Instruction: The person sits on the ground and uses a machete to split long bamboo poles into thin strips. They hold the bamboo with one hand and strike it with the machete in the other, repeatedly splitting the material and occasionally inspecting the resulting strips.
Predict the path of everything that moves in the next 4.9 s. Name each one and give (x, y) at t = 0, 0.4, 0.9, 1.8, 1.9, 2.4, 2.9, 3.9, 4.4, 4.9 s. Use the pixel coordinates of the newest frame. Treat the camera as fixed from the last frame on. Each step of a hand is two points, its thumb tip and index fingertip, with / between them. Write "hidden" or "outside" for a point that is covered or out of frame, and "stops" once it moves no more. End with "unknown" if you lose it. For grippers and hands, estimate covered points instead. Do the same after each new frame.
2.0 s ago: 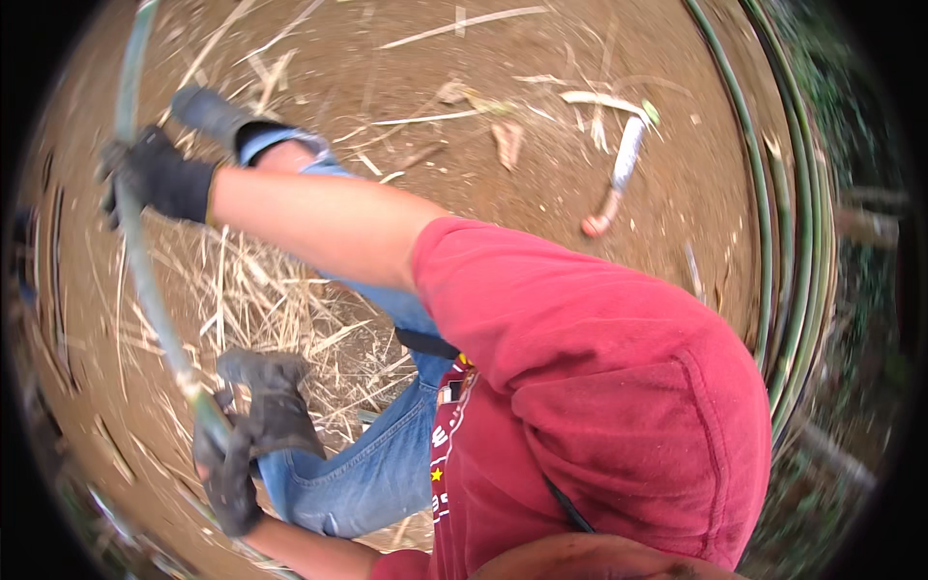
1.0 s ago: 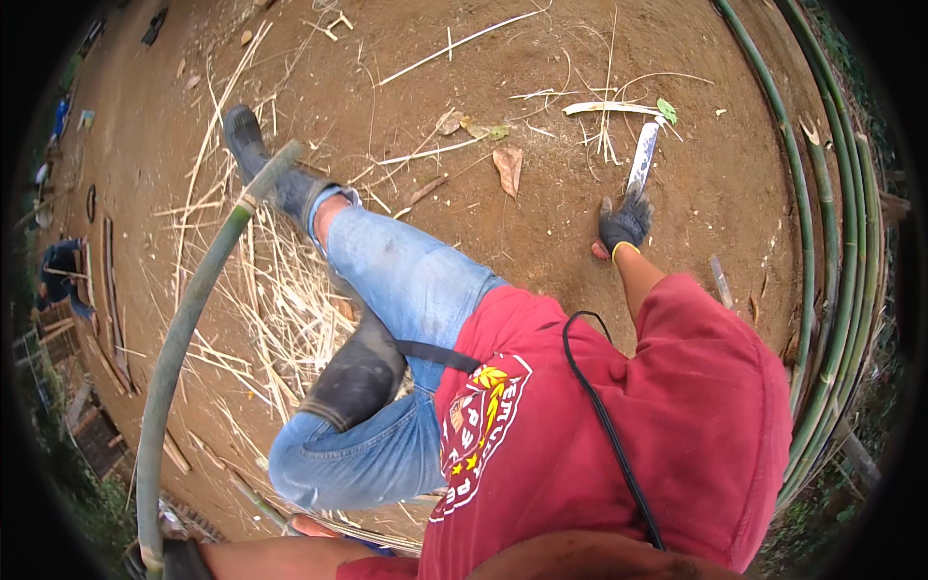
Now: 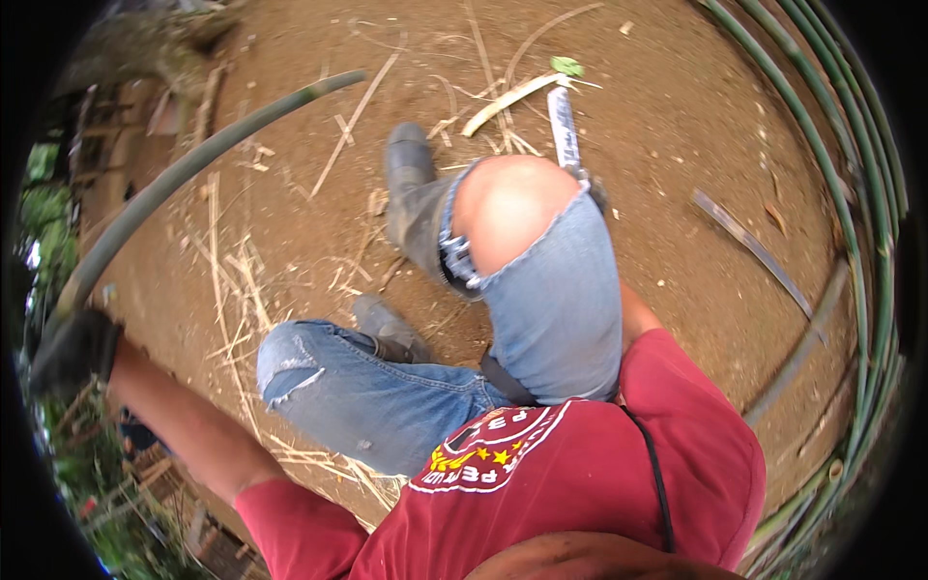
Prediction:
green split bamboo strip: (179, 321) (167, 193) (207, 222) (272, 210) (277, 219) (290, 252) (300, 248) stops
machete with reddish wooden handle: (567, 142) (569, 125) (570, 108) (530, 132) (476, 139) (410, 179) (437, 169) (440, 170) (464, 165) (435, 176)
right hand: (551, 190)/(577, 168) (581, 179)/(606, 163) (628, 179)/(649, 169) (538, 101)/(517, 103) (467, 145)/(458, 146) (424, 221)/(424, 195) (442, 195)/(447, 185) (444, 193)/(451, 184) (465, 181)/(473, 178) (442, 202)/(449, 191)

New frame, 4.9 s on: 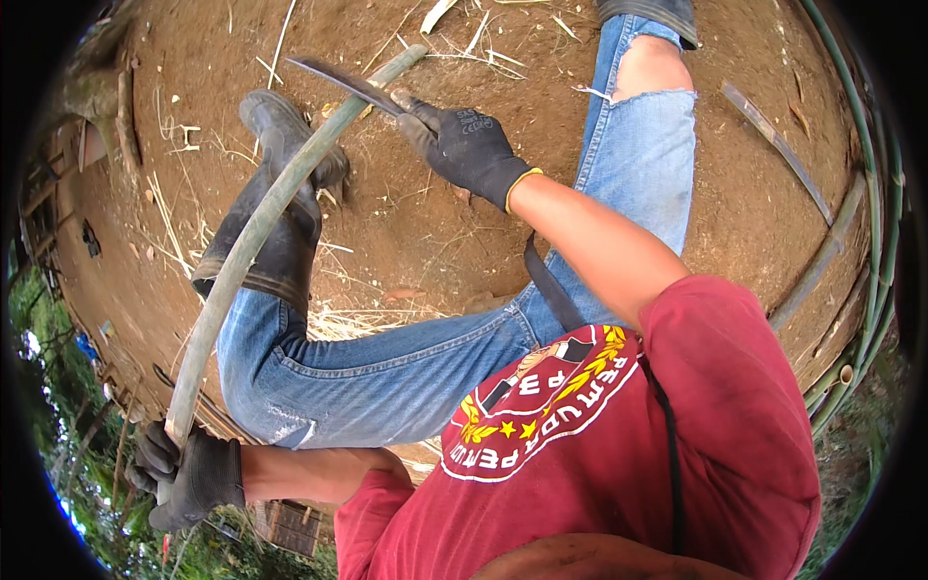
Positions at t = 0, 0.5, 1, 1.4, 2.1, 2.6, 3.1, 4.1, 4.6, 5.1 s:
machete with reddish wooden handle: (389, 104) (377, 118) (385, 113) (390, 106) (410, 94) (423, 88) (378, 112) (380, 87) (379, 92) (374, 95)
left hand: (143, 514)/(143, 474) (139, 497)/(138, 459) (139, 499)/(143, 462) (139, 500)/(142, 463) (141, 493)/(126, 438) (138, 496)/(131, 445) (139, 505)/(139, 463) (148, 522)/(139, 476) (146, 523)/(143, 481) (149, 529)/(148, 486)
right hand: (405, 127)/(411, 108) (401, 135)/(405, 112) (400, 130)/(405, 108) (401, 133)/(407, 109) (416, 111)/(418, 91) (431, 105)/(441, 91) (399, 128)/(403, 109) (397, 106)/(405, 90) stops

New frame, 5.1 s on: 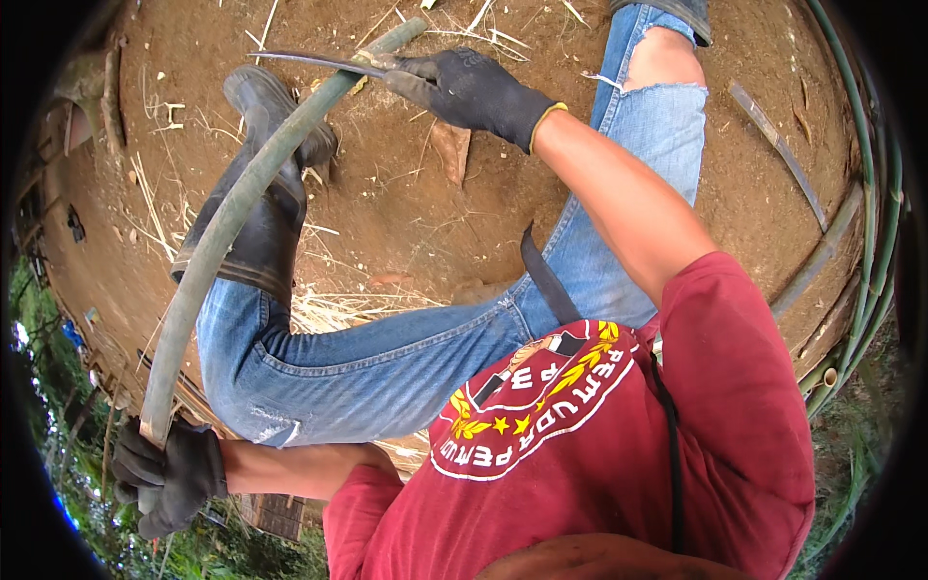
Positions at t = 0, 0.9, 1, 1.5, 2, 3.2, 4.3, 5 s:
green split bamboo strip: (225, 225) (227, 230) (227, 229) (228, 232) (227, 233) (231, 224) (233, 242) (226, 220)
machete with reddish wooden handle: (368, 71) (375, 78) (357, 94) (390, 76) (367, 87) (406, 57) (401, 74) (404, 60)
left hand: (140, 534)/(135, 489) (137, 523)/(133, 483) (132, 515)/(130, 474) (123, 492)/(122, 449) (129, 496)/(115, 446) (147, 534)/(132, 487) (161, 561)/(165, 540) (139, 532)/(137, 501)
right hand: (393, 84)/(405, 68) (398, 94)/(416, 82) (389, 107)/(405, 94) (402, 96)/(411, 79) (392, 116)/(386, 93) (407, 76)/(418, 65) (430, 101)/(430, 71) (420, 81)/(445, 79)

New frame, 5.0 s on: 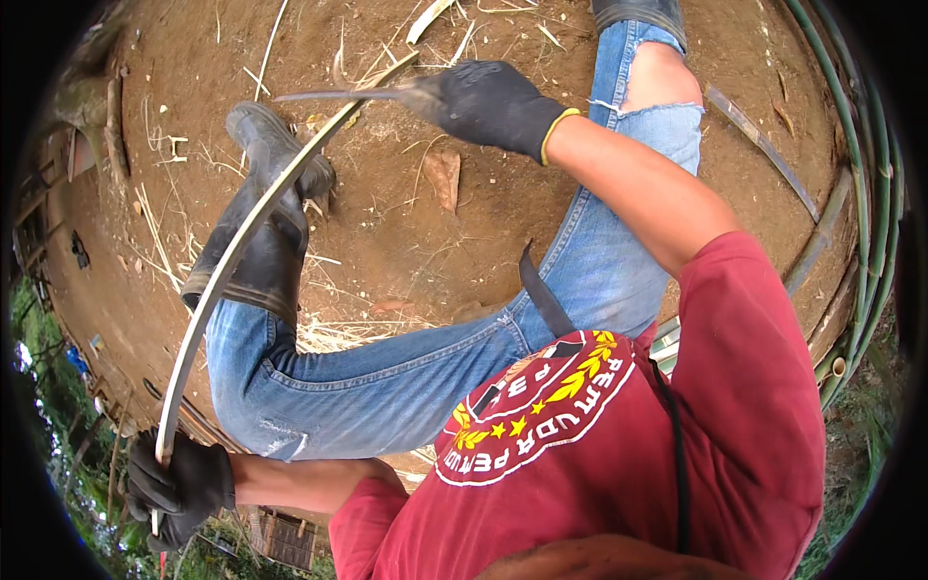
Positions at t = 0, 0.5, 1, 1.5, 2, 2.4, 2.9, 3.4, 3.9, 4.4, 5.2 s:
green split bamboo strip: (233, 249) (237, 240) (229, 246) (232, 254) (240, 256) (220, 275) (204, 326) (176, 381) (252, 494) (281, 427) (197, 341)
machete with reddish wooden handle: (392, 94) (386, 110) (465, 53) (459, 38) (405, 35) (484, 13) (397, 25) (381, 108) (312, 538) (358, 319) (461, 36)
left hand: (149, 543)/(149, 512) (144, 534)/(143, 504) (141, 506)/(123, 453) (153, 530)/(132, 483) (155, 541)/(143, 506) (141, 519)/(123, 489) (173, 556)/(150, 511) (156, 578)/(147, 576) outside outside outside
right hand: (407, 114)/(431, 110) (427, 107)/(435, 96) (468, 50)/(485, 84) (434, 58)/(438, 53) (386, 41)/(394, 52) outside (393, 54)/(383, 63) (375, 146)/(367, 140) (406, 487)/(322, 509) (464, 324)/(429, 283) (455, 57)/(460, 59)

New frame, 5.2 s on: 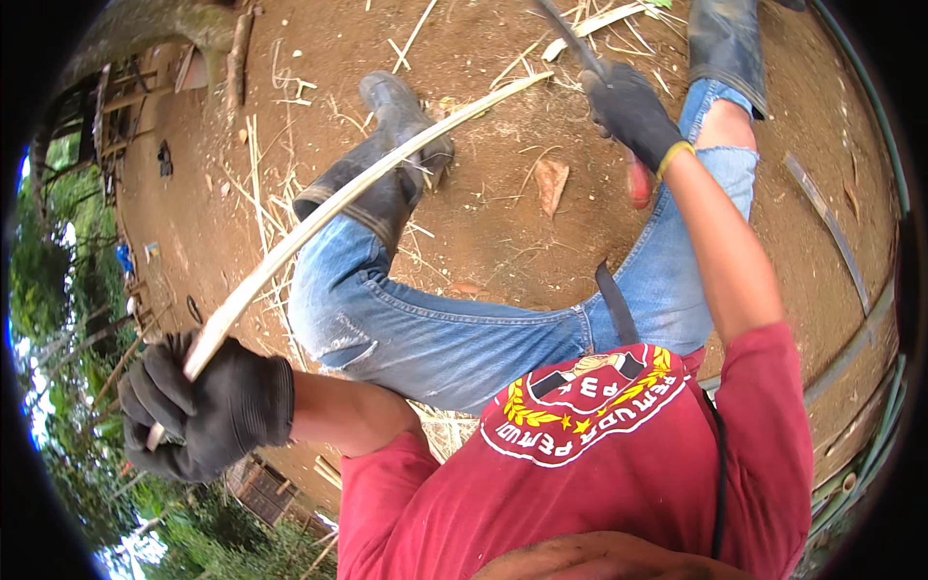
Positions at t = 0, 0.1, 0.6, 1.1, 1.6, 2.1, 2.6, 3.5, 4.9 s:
green split bamboo strip: (319, 217) (292, 220) (313, 188) (296, 249) (305, 231) (303, 239) (298, 200) (293, 200) (316, 176)
machete with reddish wooden handle: (592, 65) (575, 48) (324, 263) (285, 408) (344, 257) (379, 210) (403, 150) (483, 57) (500, 46)
left hand: (131, 453)/(147, 447) (134, 472)/(159, 467) (188, 399)/(241, 398) (196, 436)/(165, 419) (209, 419)/(156, 426) (205, 430)/(142, 420) (189, 388)/(146, 381) (181, 392)/(139, 382) (188, 413)/(142, 381)
right hand: (585, 80)/(586, 84) (569, 76)/(566, 76) (413, 280)/(373, 230) (397, 350)/(328, 322) (456, 280)/(408, 233) (457, 209)/(433, 178) (463, 144)/(445, 124) (466, 78)/(472, 84) (511, 61)/(514, 57)

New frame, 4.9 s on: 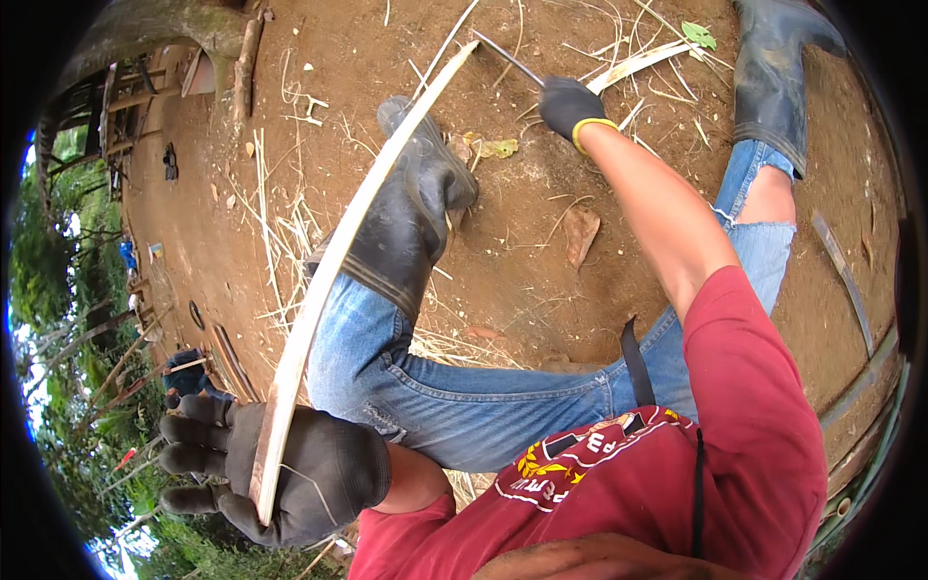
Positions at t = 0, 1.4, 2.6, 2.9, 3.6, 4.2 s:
green split bamboo strip: (336, 249) (360, 347) (316, 262) (313, 261) (312, 240) (310, 258)
machete with reddish wooden handle: (534, 77) (531, 160) (451, 82) (431, 90) (479, 55) (428, 90)
left hand: (223, 520)/(167, 490) (294, 554)/(204, 545) (207, 478)/(180, 489) (201, 480)/(186, 490) (202, 450)/(171, 447) (202, 472)/(180, 476)
right hand: (545, 95)/(547, 89) (539, 202)/(547, 181) (438, 75)/(463, 108) (433, 92)/(455, 131) (474, 49)/(482, 88) (421, 90)/(441, 124)

